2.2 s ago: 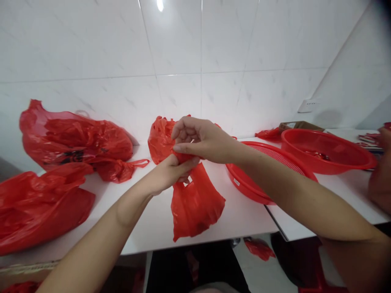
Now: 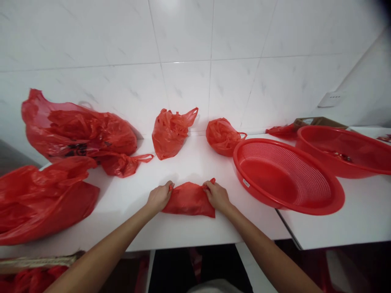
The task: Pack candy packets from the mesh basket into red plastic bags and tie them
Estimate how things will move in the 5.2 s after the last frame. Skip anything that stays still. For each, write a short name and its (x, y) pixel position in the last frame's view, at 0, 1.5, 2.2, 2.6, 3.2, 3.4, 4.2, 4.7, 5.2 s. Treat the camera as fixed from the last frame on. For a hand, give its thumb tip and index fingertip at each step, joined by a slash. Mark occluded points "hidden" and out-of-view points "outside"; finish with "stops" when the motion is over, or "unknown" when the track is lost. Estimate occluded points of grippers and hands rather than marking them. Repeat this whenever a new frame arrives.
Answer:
red plastic bag: (189, 200) (140, 190) (127, 180) stops
red plastic bag: hidden hidden hidden hidden hidden hidden (249, 164) (274, 179) (219, 208)
bundle of red plastic bags: (223, 137) (223, 137) (223, 137) (224, 134) (215, 158) (222, 166) (213, 148) (205, 135) (203, 137)
left hand: (172, 185)/(171, 189) (140, 179)/(145, 176) (194, 178)/(197, 173) (223, 156)/(223, 153) (205, 177)/(202, 178) (211, 185)/(208, 184) (204, 161)/(205, 151) (210, 159)/(208, 146) (190, 181)/(193, 184)
right hand: (207, 188)/(203, 188) (209, 187)/(209, 182) (265, 202)/(261, 199) (291, 220)/(286, 218) (247, 174)/(243, 168) (222, 170)/(219, 163) (261, 151)/(255, 148) (287, 167)/(284, 163) (239, 203)/(235, 203)

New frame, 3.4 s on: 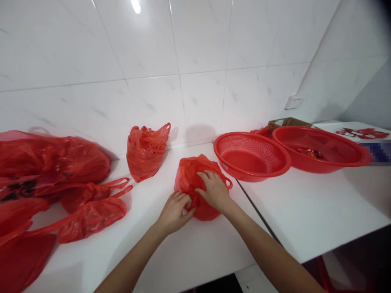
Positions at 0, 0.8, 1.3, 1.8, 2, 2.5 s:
red plastic bag: hidden (227, 181) (253, 197) (198, 243) (197, 232) (193, 251)
bundle of red plastic bags: (200, 186) (192, 163) (178, 154) stops
left hand: (193, 208)/(189, 208) (185, 179)/(186, 168) (188, 179)/(185, 164) (162, 214)/(169, 215) (153, 226)/(156, 224) (160, 247)/(156, 241)
right hand: (203, 188)/(200, 180) (236, 167)/(231, 162) (263, 183)/(261, 176) (220, 233)/(217, 232) (227, 220)/(225, 221) (205, 257)/(207, 251)

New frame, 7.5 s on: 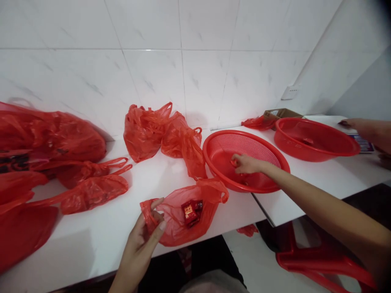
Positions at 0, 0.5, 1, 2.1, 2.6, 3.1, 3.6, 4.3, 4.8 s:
red plastic bag: (185, 213) (183, 212) (182, 214) (181, 238) (176, 244) (180, 237) (168, 217) (170, 224) (164, 232)
red and gold candy packet: (235, 163) (190, 209) (186, 212) hidden hidden hidden hidden hidden hidden
small wrapped candy: hidden (246, 183) (239, 177) hidden hidden hidden hidden hidden hidden
left hand: (164, 218)/(160, 200) (165, 214)/(152, 192) (159, 217)/(156, 202) (104, 204)/(102, 203) (68, 187)/(86, 165) (174, 173)/(179, 187) (172, 196)/(175, 201) (148, 202)/(151, 210) (105, 230)/(102, 254)
right hand: (235, 171)/(232, 164) (192, 215)/(183, 197) (242, 181)/(241, 181) (242, 191)/(236, 196) (242, 158)/(233, 158) (160, 178)/(159, 162) (178, 193)/(164, 180) (197, 199)/(202, 204) (211, 207)/(217, 211)

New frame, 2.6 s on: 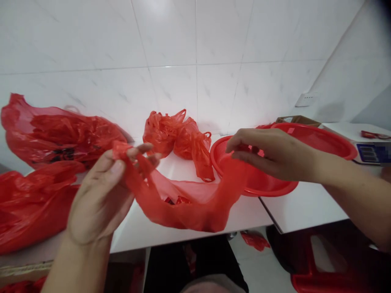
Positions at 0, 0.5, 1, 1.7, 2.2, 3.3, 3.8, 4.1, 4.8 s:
red plastic bag: (186, 205) (188, 209) (180, 194) (179, 208) (174, 217) (177, 223) (178, 223) (178, 223) (179, 226)
left hand: (126, 158)/(133, 148) (186, 164)/(188, 176) (183, 182)/(185, 187) (163, 189)/(164, 197) (129, 208)/(125, 228) (176, 214)/(171, 210) (174, 213)/(168, 215) (174, 213)/(167, 216) (174, 221)/(165, 217)
right hand: (239, 152)/(233, 153) (177, 162)/(177, 151) (189, 174)/(179, 165) (203, 190)/(207, 196) (216, 201)/(221, 207) (194, 207)/(187, 205) (204, 209)/(192, 204) (205, 209)/(195, 206) (195, 209)/(194, 211)

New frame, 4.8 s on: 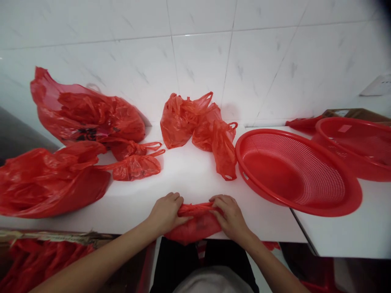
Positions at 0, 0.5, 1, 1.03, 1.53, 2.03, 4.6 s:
red plastic bag: (195, 223) (193, 215) (190, 213) (190, 213) (194, 211) (173, 198) (144, 162)
left hand: (190, 217)/(180, 210) (187, 203)/(184, 203) (187, 203)/(182, 195) (186, 204)/(181, 194) (166, 190)/(162, 196) (170, 197)/(168, 198) (155, 157)/(158, 147)
right hand: (214, 208)/(213, 211) (216, 209)/(209, 205) (206, 202)/(208, 202) (206, 202)/(209, 202) (216, 205)/(226, 206) (226, 194)/(228, 196) (221, 195)/(219, 195)

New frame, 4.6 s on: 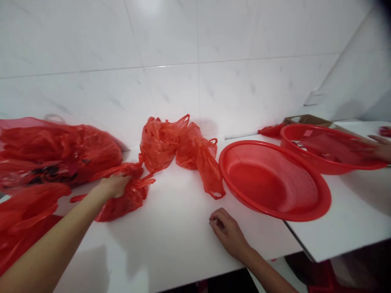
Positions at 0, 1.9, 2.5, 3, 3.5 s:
red plastic bag: (122, 198) (125, 206) stops
red plastic bag: (210, 169) (207, 224) (214, 231) (224, 246) (203, 244)
red and white candy packet: hidden (295, 200) (275, 185) (266, 178) (270, 175)
dark red candy packet: hidden (288, 179) (270, 171) (262, 168) (266, 169)
left hand: (135, 189)/(138, 176) (177, 222)/(186, 218) (185, 240)/(166, 216) outside/(188, 273) (179, 252)/(180, 245)
right hand: (214, 220)/(212, 220) (223, 240)/(212, 224) (265, 182)/(257, 167) (264, 181)/(257, 177) (266, 177)/(259, 172)

